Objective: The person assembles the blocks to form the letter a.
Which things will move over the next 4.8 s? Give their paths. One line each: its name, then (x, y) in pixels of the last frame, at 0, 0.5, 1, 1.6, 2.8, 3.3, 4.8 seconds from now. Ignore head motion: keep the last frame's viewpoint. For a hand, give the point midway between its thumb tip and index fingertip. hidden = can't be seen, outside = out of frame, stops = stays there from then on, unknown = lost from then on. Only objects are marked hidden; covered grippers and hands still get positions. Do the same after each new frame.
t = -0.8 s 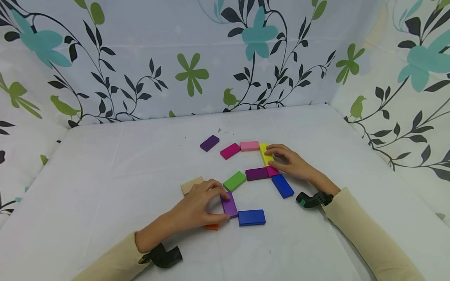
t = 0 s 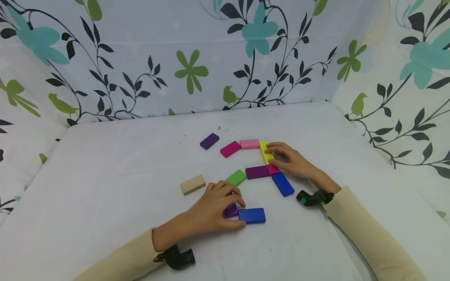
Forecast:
plain wooden block: (193, 184) (193, 184) (193, 184) hidden (193, 184) (193, 184) (205, 185)
left hand: (240, 216) (240, 217) (234, 209) (215, 193) (196, 185) (193, 184) (205, 184)

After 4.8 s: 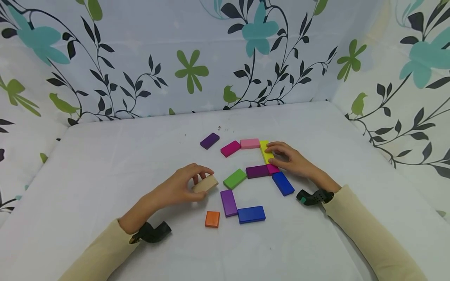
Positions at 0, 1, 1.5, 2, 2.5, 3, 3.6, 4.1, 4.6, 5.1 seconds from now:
plain wooden block: (205, 184) (230, 182) (244, 185) (254, 189) (264, 196) (273, 199) (279, 203) (278, 206) stops
left hand: (206, 183) (230, 181) (244, 184) (254, 189) (263, 196) (273, 199) (279, 202) (277, 207) (273, 207) (279, 208)

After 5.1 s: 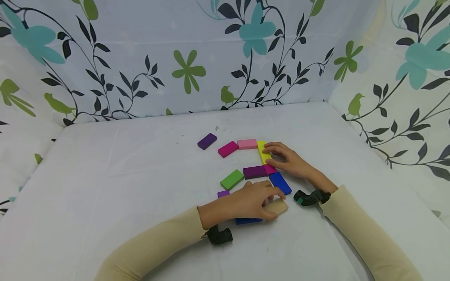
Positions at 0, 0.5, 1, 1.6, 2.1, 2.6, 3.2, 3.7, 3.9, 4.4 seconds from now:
left hand: (276, 208) (276, 209) (272, 209) (269, 212) (272, 212) (272, 215) (257, 211) (239, 212) (235, 217) (225, 219)

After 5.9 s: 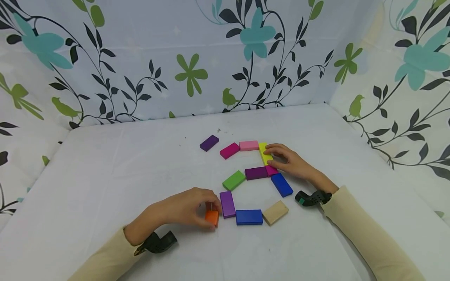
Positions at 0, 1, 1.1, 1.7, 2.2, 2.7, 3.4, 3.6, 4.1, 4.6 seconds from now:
small orange square block: (212, 219) (232, 211) (236, 212) (252, 206) (265, 202) (276, 200) (287, 199) (288, 199) (292, 198) (292, 200)
left hand: (214, 221) (234, 215) (237, 215) (254, 208) (266, 204) (277, 202) (288, 202) (290, 202) (293, 201) (293, 203)

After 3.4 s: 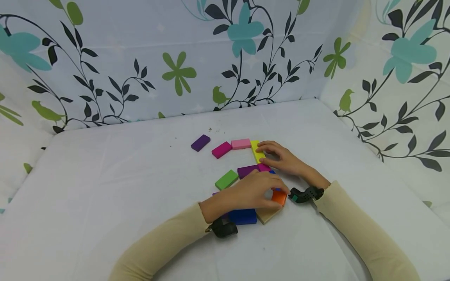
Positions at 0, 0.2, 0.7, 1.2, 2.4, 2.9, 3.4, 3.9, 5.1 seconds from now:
left hand: (281, 201) (283, 200) (286, 199) (286, 201) (271, 211) (271, 214) (259, 193) (244, 177) (213, 155)

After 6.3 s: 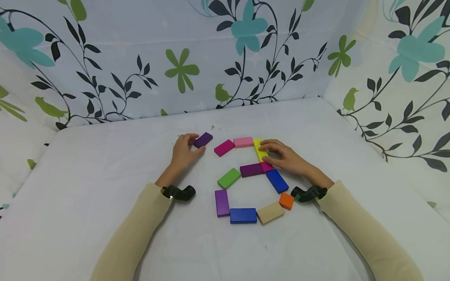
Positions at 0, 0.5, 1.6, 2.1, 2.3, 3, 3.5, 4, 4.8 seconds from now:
dark purple block: (203, 140) (204, 141) (206, 138) (208, 139) (209, 139) (219, 144) (227, 148) (238, 151) (264, 161)
left hand: (198, 142) (199, 143) (200, 141) (203, 141) (204, 142) (214, 147) (221, 150) (231, 154) (256, 163)

